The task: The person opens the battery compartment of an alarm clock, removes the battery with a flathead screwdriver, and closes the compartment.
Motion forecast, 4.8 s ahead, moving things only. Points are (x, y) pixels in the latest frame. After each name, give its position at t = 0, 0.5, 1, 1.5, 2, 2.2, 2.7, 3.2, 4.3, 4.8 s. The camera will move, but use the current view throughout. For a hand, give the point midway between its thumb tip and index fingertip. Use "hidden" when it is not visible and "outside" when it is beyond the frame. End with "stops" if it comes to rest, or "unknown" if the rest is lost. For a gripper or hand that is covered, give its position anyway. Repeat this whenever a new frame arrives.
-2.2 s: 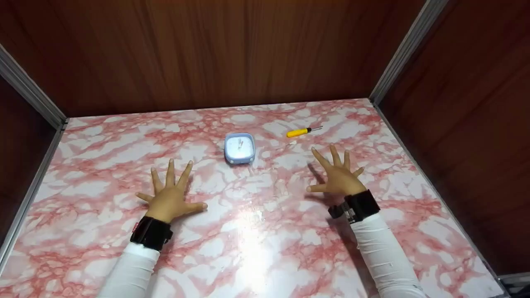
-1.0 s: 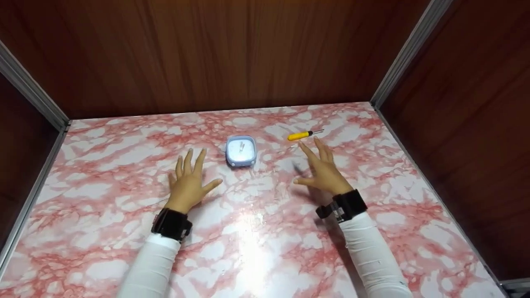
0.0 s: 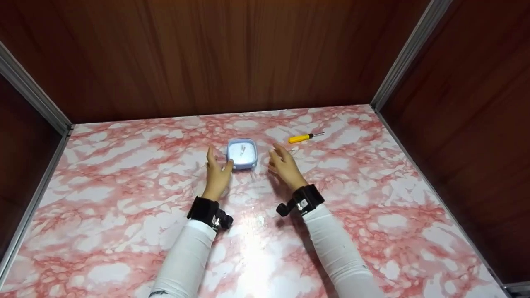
light blue alarm clock: (242, 154) (242, 154) (242, 154) (242, 155) (240, 155) (240, 156) (241, 153) (244, 155) (244, 159) (243, 166)
left hand: (225, 151) (232, 154) (234, 155) (234, 156) (233, 156) (234, 155) (236, 154) stops
right hand: (276, 144) (260, 152) (259, 152) (259, 153) (253, 155) (252, 156) (246, 155) (247, 154) (253, 151) (255, 150)

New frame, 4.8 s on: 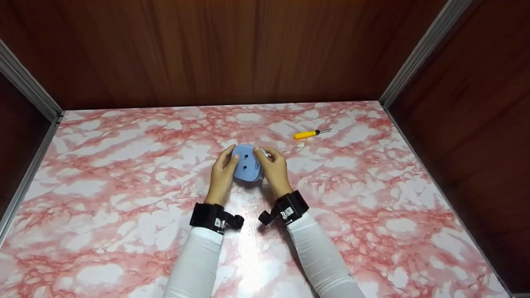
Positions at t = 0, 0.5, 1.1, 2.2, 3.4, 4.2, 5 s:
light blue battery cover: (257, 165) (258, 167) (247, 145) (247, 149) stops
right hand: (259, 146) (256, 149) (263, 146) (266, 147) (264, 147) (254, 143) (245, 149)

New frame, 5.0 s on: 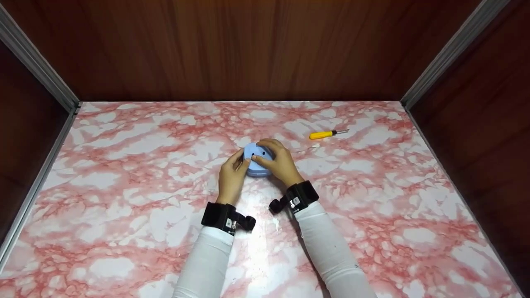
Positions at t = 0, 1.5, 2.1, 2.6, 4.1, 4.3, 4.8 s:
light blue battery cover: (258, 148) (257, 148) (257, 147) (262, 144) (301, 129) stops
right hand: (259, 148) (265, 143) (267, 143) (273, 139) (309, 125) (310, 121) (310, 120)

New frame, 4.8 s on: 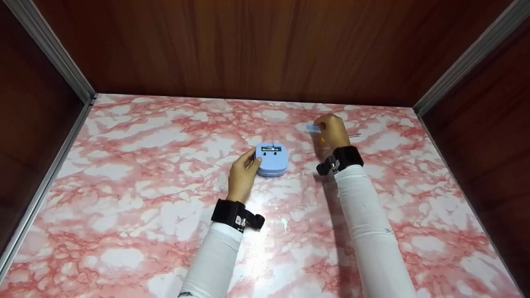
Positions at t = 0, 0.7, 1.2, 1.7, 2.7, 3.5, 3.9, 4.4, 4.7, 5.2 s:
right hand: (322, 122) (322, 125) (320, 127) (320, 126) (325, 130) (326, 138) (326, 136) (331, 128) (337, 122) (349, 111)

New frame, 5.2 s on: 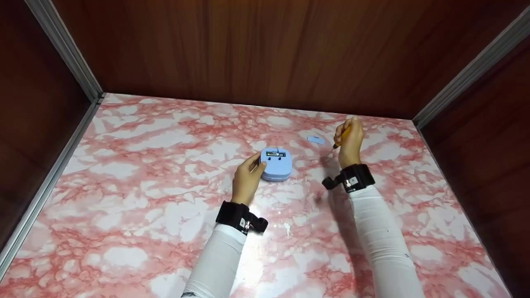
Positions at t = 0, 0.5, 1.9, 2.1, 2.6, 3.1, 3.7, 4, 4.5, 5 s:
yellow-handled flathead screwdriver: (340, 139) (321, 142) (298, 143) (297, 143) (298, 140) (303, 142) (309, 146) (308, 147) (304, 145) (304, 145)
right hand: (353, 120) (346, 125) (313, 126) (310, 126) (312, 121) (323, 123) (333, 132) (331, 134) (328, 130) (325, 129)

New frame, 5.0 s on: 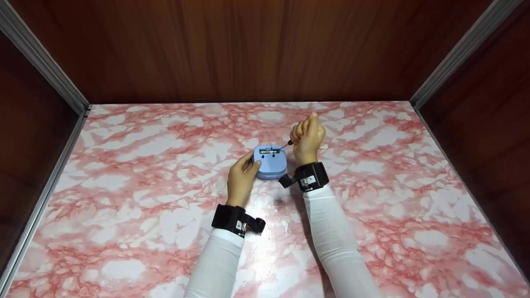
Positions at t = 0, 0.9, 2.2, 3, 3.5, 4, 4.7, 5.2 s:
right hand: (314, 121) (322, 122) (312, 121) (295, 117) (303, 110) (314, 111) (326, 127) (324, 130)

